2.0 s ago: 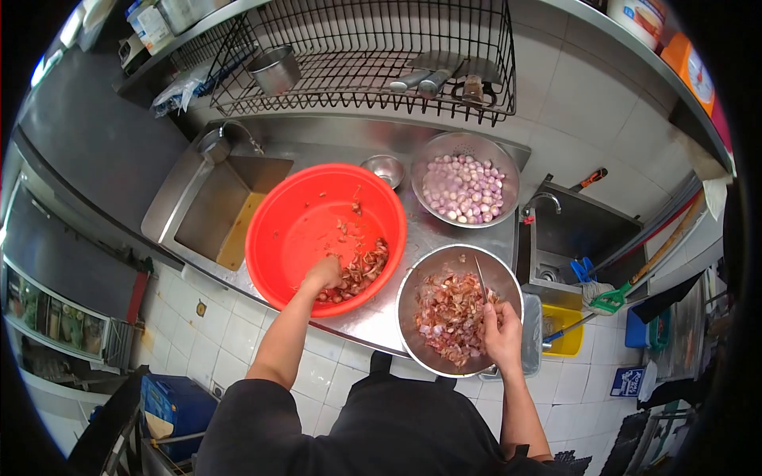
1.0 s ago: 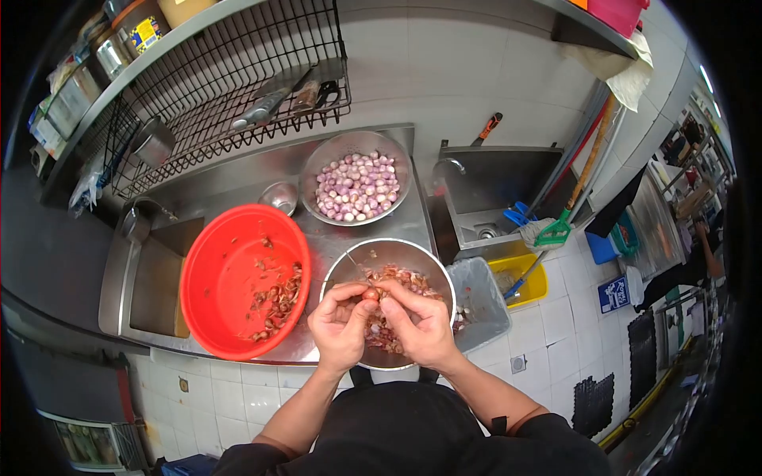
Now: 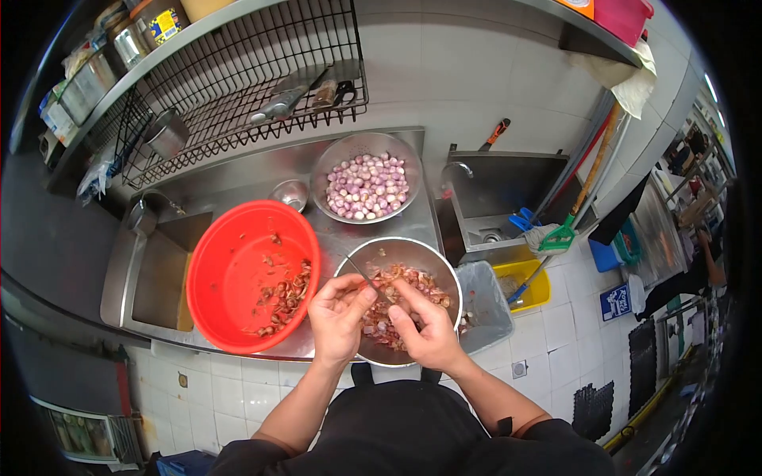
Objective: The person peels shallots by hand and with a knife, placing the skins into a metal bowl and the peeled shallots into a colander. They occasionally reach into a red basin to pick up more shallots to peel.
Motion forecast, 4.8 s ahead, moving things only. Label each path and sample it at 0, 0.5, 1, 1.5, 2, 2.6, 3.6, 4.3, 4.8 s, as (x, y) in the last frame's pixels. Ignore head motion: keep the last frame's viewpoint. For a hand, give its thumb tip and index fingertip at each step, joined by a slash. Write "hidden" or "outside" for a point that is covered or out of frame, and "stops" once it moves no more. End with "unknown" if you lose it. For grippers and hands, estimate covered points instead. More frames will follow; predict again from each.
small paring knife: (375, 287) (375, 271) (403, 265) (375, 301) (379, 278) (375, 282) (389, 262) (372, 297) (392, 277)
left hand: (369, 289)/(362, 275) (373, 293)/(366, 275) (349, 282)/(360, 267) (359, 288)/(366, 269) (362, 288)/(368, 270) (367, 294)/(363, 269) (354, 289)/(359, 270) (365, 295)/(359, 274) (364, 293)/(362, 278)
right hand: (393, 312)/(394, 279) (395, 294)/(383, 274) (413, 278)/(405, 265) (391, 316)/(385, 279) (396, 302)/(386, 279) (395, 303)/(385, 275) (407, 290)/(403, 264) (389, 313)/(382, 280) (402, 293)/(391, 273)

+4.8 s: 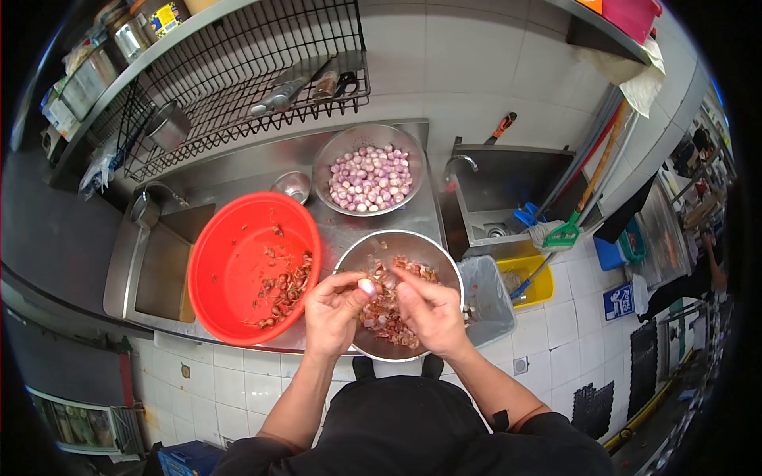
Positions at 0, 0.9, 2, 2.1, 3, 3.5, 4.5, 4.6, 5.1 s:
small paring knife: (392, 271) hidden (373, 288) (366, 295) (407, 271) (375, 278) (401, 267) (399, 280) (375, 283)
shallot: hidden hidden (338, 279) (358, 284) (354, 268) (366, 281) (360, 271) stops
left hand: (363, 288)/(361, 272) (359, 299)/(359, 282) (332, 280)/(332, 266) (350, 284)/(349, 269) (338, 265)/(350, 253) (369, 283)/(359, 265) (345, 267)/(360, 253) (346, 272)/(358, 257) (358, 276)/(361, 258)
right hand: (401, 288)/(391, 268) (421, 281)/(419, 281) (391, 304)/(386, 281) (383, 308)/(378, 278) (419, 282)/(420, 272) (393, 302)/(393, 261) (412, 282)/(412, 267) (413, 289)/(417, 272) (388, 300)/(384, 268)

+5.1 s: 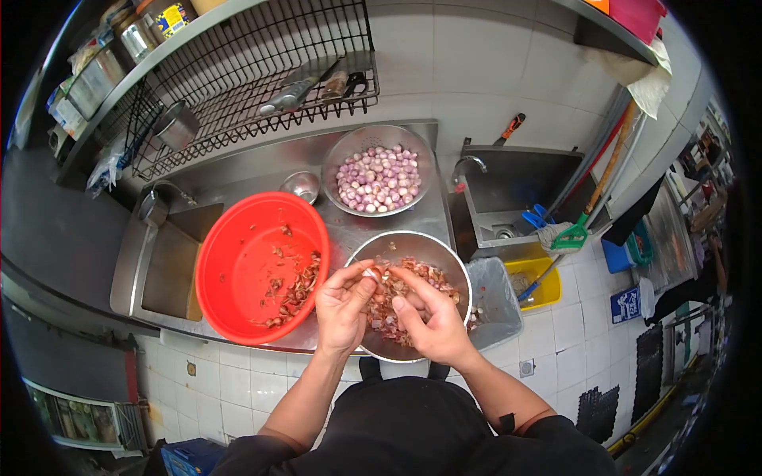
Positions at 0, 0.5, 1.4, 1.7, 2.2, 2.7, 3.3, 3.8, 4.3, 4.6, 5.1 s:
small paring knife: (383, 284) (378, 289) (398, 255) (412, 252) (386, 273) (430, 253) (418, 274) (411, 286) (394, 267) (390, 277) (379, 284)
left hand: (366, 277)/(369, 259) (374, 287)/(373, 269) (371, 281)/(378, 255) (370, 278)/(377, 262) (383, 290)/(373, 269) (362, 277)/(367, 258) (305, 207)/(299, 199) (282, 291)/(283, 290) (272, 301)/(278, 293) (276, 304)/(280, 294) (377, 292)/(372, 278)
right hand: (396, 302)/(393, 269) (395, 305)/(386, 273) (413, 286)/(404, 263) (421, 277)/(415, 256) (404, 296)/(395, 267) (434, 268)/(431, 245) (420, 290)/(422, 298) (401, 304)/(407, 291) (413, 284)/(415, 269) (402, 298)/(400, 287) (395, 303)/(391, 268)

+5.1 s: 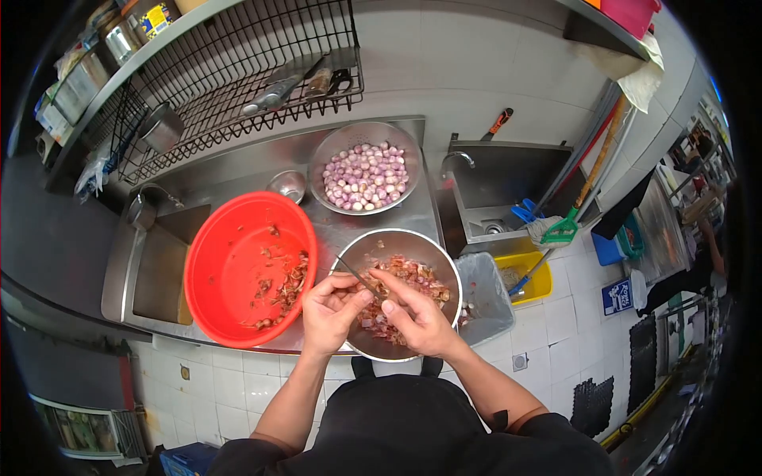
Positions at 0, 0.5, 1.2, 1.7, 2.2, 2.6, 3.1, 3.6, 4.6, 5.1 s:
small paring knife: (367, 284) (392, 263) (373, 283) (367, 270) (403, 257) (371, 272) (368, 283) (373, 267) (383, 253) (372, 281)
shallot: (364, 289) (377, 278) (358, 275) (369, 281) (357, 272) (362, 271) (359, 273) (363, 276) stops
left hand: (365, 292)/(360, 278) (368, 283)/(372, 259) (360, 280)/(358, 260) (368, 285)/(358, 263) (348, 271)/(355, 250) (359, 276)/(361, 255) (356, 278)/(363, 264) (353, 279)/(358, 263) (358, 284)/(361, 256) (361, 285)/(360, 263)
right hand: (384, 303)/(378, 268) (409, 273)/(387, 264) (389, 302)/(385, 268) (384, 295)/(381, 265) (413, 274)/(414, 247) (392, 299)/(388, 266) (387, 299)/(378, 267) (392, 290)/(380, 265) (402, 281)/(393, 261) (388, 294)/(377, 269)

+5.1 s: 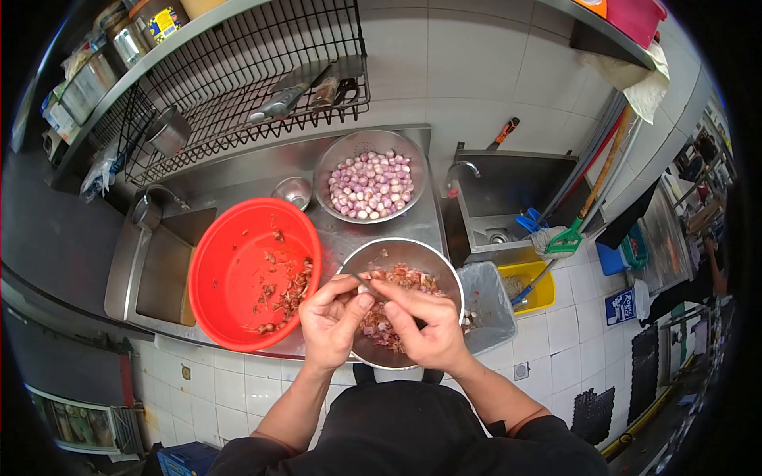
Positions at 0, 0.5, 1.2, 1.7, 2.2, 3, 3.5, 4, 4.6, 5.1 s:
small paring knife: (374, 292) (369, 299) (371, 279) (420, 266) hidden hidden (368, 310) (387, 274) (405, 280) (369, 293)
shallot: (364, 290) (366, 289) (364, 288) (356, 276) hidden hidden hidden hidden hidden hidden
shallot: hidden hidden hidden hidden hidden (271, 304) (366, 297) (389, 292) (355, 283) (363, 291)
left hand: (363, 296)/(362, 274) (366, 299)/(365, 273) (359, 288)/(363, 267) (349, 280)/(354, 258) (312, 230)/(308, 216) (267, 314)/(271, 308) (360, 307)/(359, 286) (375, 295)/(377, 285) (345, 282)/(354, 266) (362, 293)/(359, 274)
right hand: (389, 305)/(379, 280) (385, 315)/(380, 278) (391, 298)/(380, 275) (420, 283)/(418, 260) (401, 296)/(400, 303) (372, 308)/(372, 297) (385, 325)/(381, 291) (406, 302)/(398, 283) (418, 291)/(414, 282) (384, 312)/(383, 275)

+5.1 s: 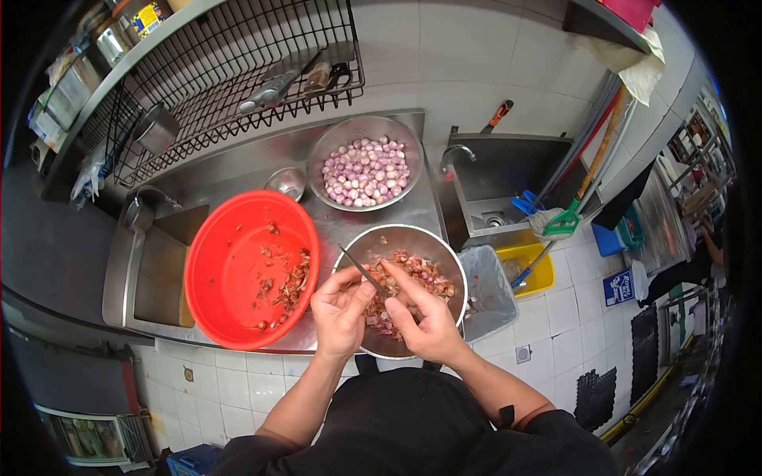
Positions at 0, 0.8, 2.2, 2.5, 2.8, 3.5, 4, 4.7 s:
small paring knife: (374, 282) (413, 245) (373, 281) (395, 257) (377, 302) (379, 275) (374, 283) (377, 288)
shallot: (367, 281) (366, 278) (370, 291) (365, 292) (366, 297) (371, 297) stops
left hand: (366, 283)/(362, 264) (352, 280)/(362, 257) (361, 298)/(364, 270) (358, 295)/(362, 265) (368, 302)/(366, 273) (363, 302)/(366, 275) (367, 299)/(364, 277) (364, 295)/(362, 280)
right hand: (391, 301)/(387, 263) (418, 267)/(412, 251) (396, 303)/(382, 283) (411, 283)/(403, 266) (396, 316)/(388, 285) (398, 297)/(388, 274) (395, 307)/(383, 280) (394, 313)/(385, 281)

